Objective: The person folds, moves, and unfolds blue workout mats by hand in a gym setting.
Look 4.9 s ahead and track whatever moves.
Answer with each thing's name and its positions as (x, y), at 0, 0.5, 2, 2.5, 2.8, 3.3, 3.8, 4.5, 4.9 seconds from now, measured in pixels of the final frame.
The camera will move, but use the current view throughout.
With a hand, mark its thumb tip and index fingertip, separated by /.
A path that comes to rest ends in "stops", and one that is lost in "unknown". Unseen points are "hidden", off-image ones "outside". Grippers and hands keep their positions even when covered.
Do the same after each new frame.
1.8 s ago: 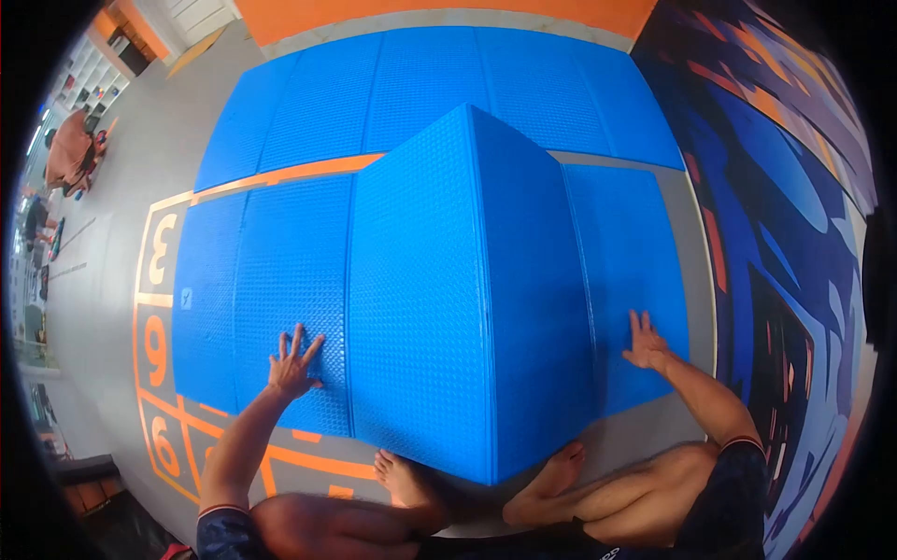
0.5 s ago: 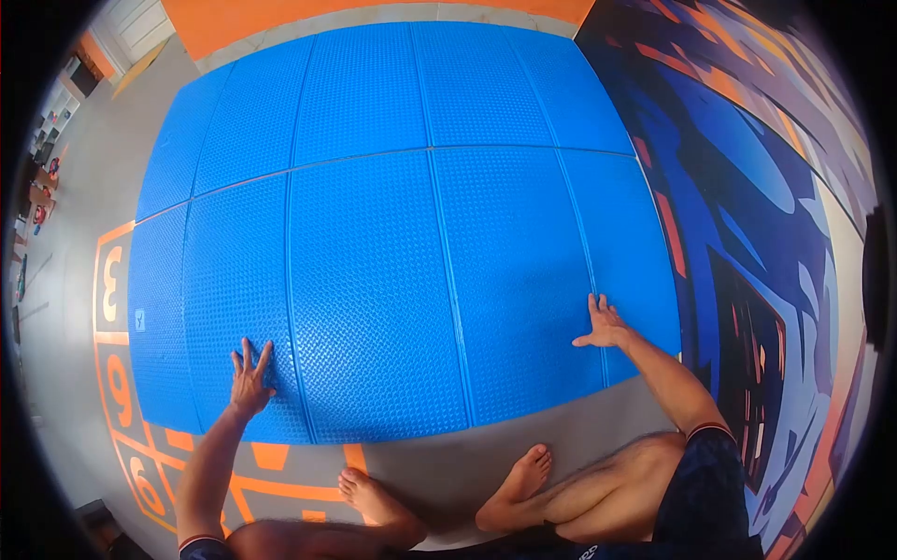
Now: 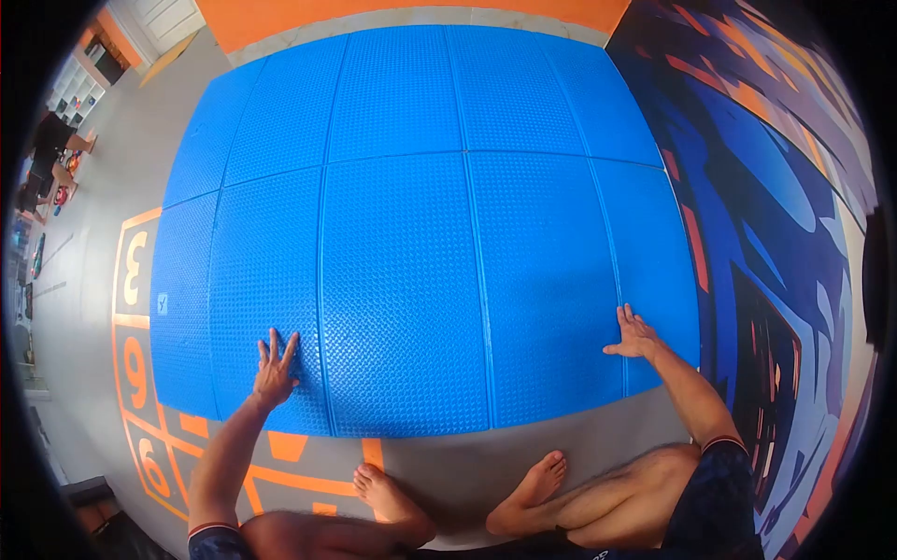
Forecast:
blue folding workout mat: (402, 287) (398, 287) (253, 368) (253, 368) (253, 368) (253, 368) (253, 368) hidden hidden

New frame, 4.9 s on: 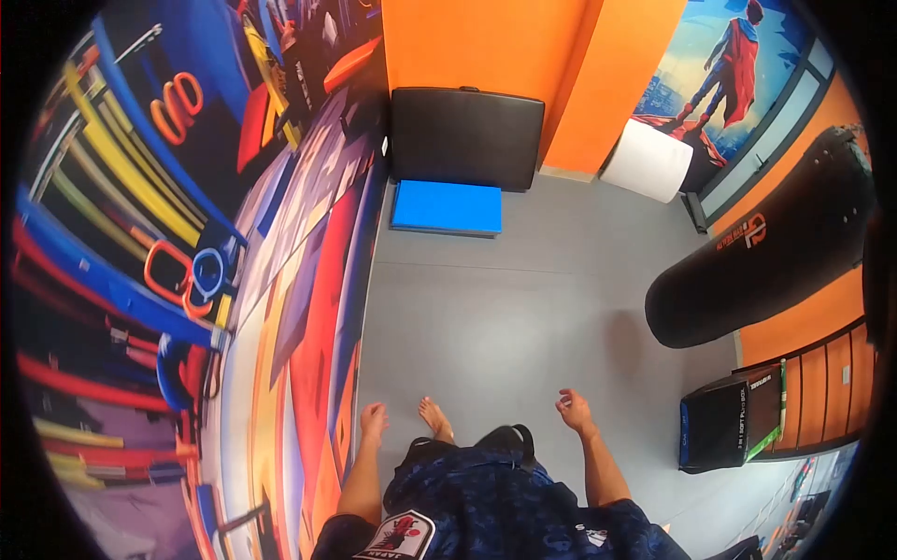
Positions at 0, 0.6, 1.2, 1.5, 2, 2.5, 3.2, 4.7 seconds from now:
blue folding workout mat: (447, 206) (447, 206) (447, 206) (447, 206) (447, 206) (447, 206) (444, 209) (511, 146)
left hand: (381, 405)/(380, 404) (393, 281)/(391, 284) (388, 201)/(388, 208) (385, 181)/(383, 187) (399, 193)/(390, 195) (406, 195)/(397, 187) (410, 202)/(400, 199) (445, 126)/(443, 120)
right hand: (557, 403)/(562, 392) (547, 345)/(552, 341) (536, 227)/(540, 227) (509, 203)/(514, 203) (483, 190)/(486, 191) (485, 212)/(486, 210) (485, 228)/(498, 229) (553, 166)/(555, 173)

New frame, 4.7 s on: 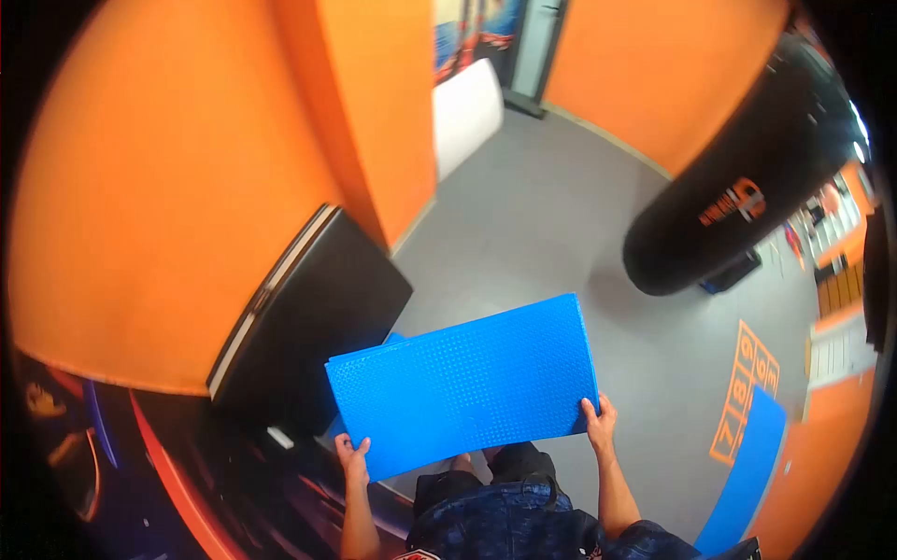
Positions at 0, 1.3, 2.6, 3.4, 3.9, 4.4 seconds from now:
blue folding workout mat: (465, 385) (718, 444) (757, 485) (769, 481) (758, 484) (730, 475)
left hand: (369, 442)/(352, 436) (697, 384)/(700, 372) (768, 438)/(774, 431) (783, 443)/(782, 440) (780, 451)/(778, 446) (748, 462)/(748, 458)
right hand: (585, 400)/(587, 396) (707, 518)/(701, 515) (732, 538)/(724, 541) (756, 521)/(749, 527) (741, 520)/(734, 523) (721, 488)/(714, 490)

